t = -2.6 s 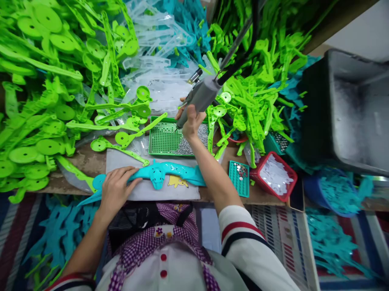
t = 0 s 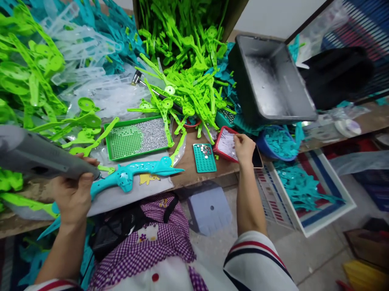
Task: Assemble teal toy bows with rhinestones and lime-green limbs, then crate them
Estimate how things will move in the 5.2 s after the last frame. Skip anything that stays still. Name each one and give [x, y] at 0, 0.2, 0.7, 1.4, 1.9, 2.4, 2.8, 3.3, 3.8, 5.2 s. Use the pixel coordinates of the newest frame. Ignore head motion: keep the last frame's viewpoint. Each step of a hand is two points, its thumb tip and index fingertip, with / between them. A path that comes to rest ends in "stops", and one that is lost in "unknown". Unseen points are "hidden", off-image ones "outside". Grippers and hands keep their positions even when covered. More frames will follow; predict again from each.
grey electric screwdriver: [46, 157] [45, 155] [38, 143] [55, 114] [68, 82] stops
teal toy bow with lime-green limbs: [125, 177] [125, 177] [125, 177] [125, 178] [120, 178] [130, 181] [128, 185] [129, 186] [130, 179] [141, 178]
small white plastic piece: hidden [204, 149] [148, 159] hidden hidden hidden hidden hidden hidden hidden
left hand: [95, 171]/[82, 157] [96, 169]/[80, 156] [87, 164]/[79, 155] [94, 138]/[79, 128] [26, 213]/[12, 216] [60, 217]/[58, 214] [30, 232]/[45, 221] [12, 234]/[31, 224] [13, 224]/[29, 217] [52, 201]/[30, 204]
right hand: [236, 135]/[234, 136] [200, 147]/[200, 141] [149, 161]/[147, 159] [145, 163]/[142, 163] [86, 216]/[89, 213] [90, 207]/[90, 216] [87, 214]/[90, 221] [78, 217]/[83, 230] [183, 152]/[183, 150] [201, 139]/[202, 141]

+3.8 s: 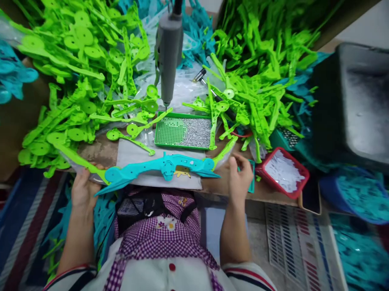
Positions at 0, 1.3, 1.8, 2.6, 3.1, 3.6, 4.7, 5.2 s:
teal toy bow with lime-green limbs: [168, 166] [175, 169] [171, 157] [155, 169] [160, 168] stops
small mallet with black handle: [213, 91] [213, 91] [213, 91] [213, 91] [213, 91] [213, 91] [238, 46] [229, 139]
left hand: [88, 166]/[93, 165] [109, 160]/[95, 157] [84, 160]/[69, 157] [80, 175]/[79, 174] [101, 177]/[106, 187] [154, 176]/[154, 166] stops
right hand: [228, 159]/[227, 157] [250, 153]/[248, 154] [255, 153]/[258, 151] [226, 186]/[226, 185] [221, 182]/[216, 188] [194, 134]/[189, 141] [243, 38]/[235, 54] [226, 141]/[225, 136]

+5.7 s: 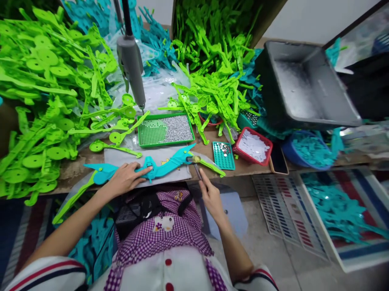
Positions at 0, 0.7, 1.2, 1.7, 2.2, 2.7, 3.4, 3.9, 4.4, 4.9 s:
teal toy bow with lime-green limbs: [150, 168] [148, 167] [140, 170] [138, 169] [144, 167] [154, 163] [154, 161] [156, 161] [155, 161] [156, 155]
small mallet with black handle: [200, 177] [209, 178] [205, 179] [194, 182] [219, 180] [141, 165] [109, 175] [99, 184] [197, 146] [170, 96]
left hand: [144, 178]/[150, 168] [144, 177]/[151, 167] [134, 181]/[140, 171] [132, 181]/[139, 171] [138, 177]/[144, 166] [87, 183]/[77, 176] [69, 191]/[68, 195] [70, 191]/[68, 195] [67, 198]/[65, 195] [37, 187]/[35, 195]
right hand: [198, 182]/[198, 170] [207, 184]/[207, 171] [203, 186]/[202, 173] [195, 187]/[194, 174] [215, 185]/[219, 171] [139, 171]/[131, 156] [115, 181]/[102, 172] [98, 189]/[87, 181] [189, 151]/[190, 147] [155, 94]/[162, 94]

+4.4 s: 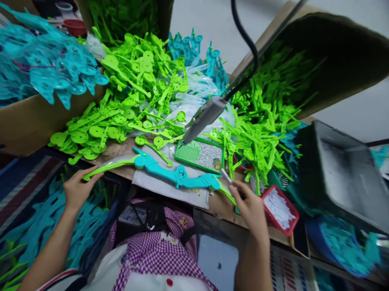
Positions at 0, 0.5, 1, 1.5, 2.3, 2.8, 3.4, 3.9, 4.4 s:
teal toy bow with lime-green limbs: [181, 176] [191, 173] [191, 168] [187, 170] [187, 171] [186, 172] [180, 173] [196, 183] [193, 178]
small mallet with black handle: [231, 183] [217, 127] stops
left hand: [101, 172]/[97, 168] [98, 154]/[90, 159] [101, 146]/[90, 152] [172, 178]/[168, 156] [179, 177]/[183, 162] [195, 174]/[189, 168] [192, 165]/[188, 171] [142, 185]/[141, 162] [128, 170]/[126, 163]
right hand: [228, 185]/[225, 181] [208, 121]/[212, 122] [204, 173]/[204, 159] [186, 173]/[187, 164] [206, 176]/[202, 170] [232, 203]/[239, 196] [226, 185]/[225, 175] [235, 195]/[238, 187] [225, 189]/[228, 179]

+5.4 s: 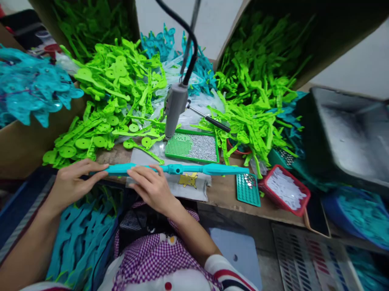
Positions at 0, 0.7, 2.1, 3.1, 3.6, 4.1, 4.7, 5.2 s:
teal toy bow with lime-green limbs: [176, 169] [177, 171] [169, 184] [166, 177] [167, 175] [135, 203] [107, 218] [113, 201]
left hand: [106, 171]/[109, 168] [107, 173]/[109, 169] [151, 188]/[153, 178] [150, 179]/[151, 174] [153, 177]/[153, 172] [111, 212]/[120, 200] [92, 221]/[98, 209] [99, 215]/[101, 201]
right hand: [135, 183]/[129, 175] [217, 173]/[213, 166] [202, 191]/[204, 182] [240, 173]/[243, 175] [234, 172]/[241, 173] [221, 185]/[226, 185] [194, 186]/[203, 180] [220, 168]/[215, 160]

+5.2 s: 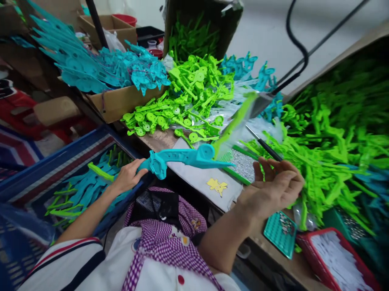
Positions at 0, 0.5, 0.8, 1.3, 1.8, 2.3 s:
teal toy bow with lime-green limbs: [157, 164] [156, 162] [150, 163] [148, 158] [116, 172] [103, 195]
left hand: [147, 168]/[148, 160] [146, 167]/[147, 164] [142, 166]/[142, 169] [139, 162]/[140, 164] [113, 181]/[110, 174] [95, 196]/[90, 194]
right hand: [288, 166]/[279, 163] [231, 149]/[217, 161] [218, 139]/[211, 157] unknown

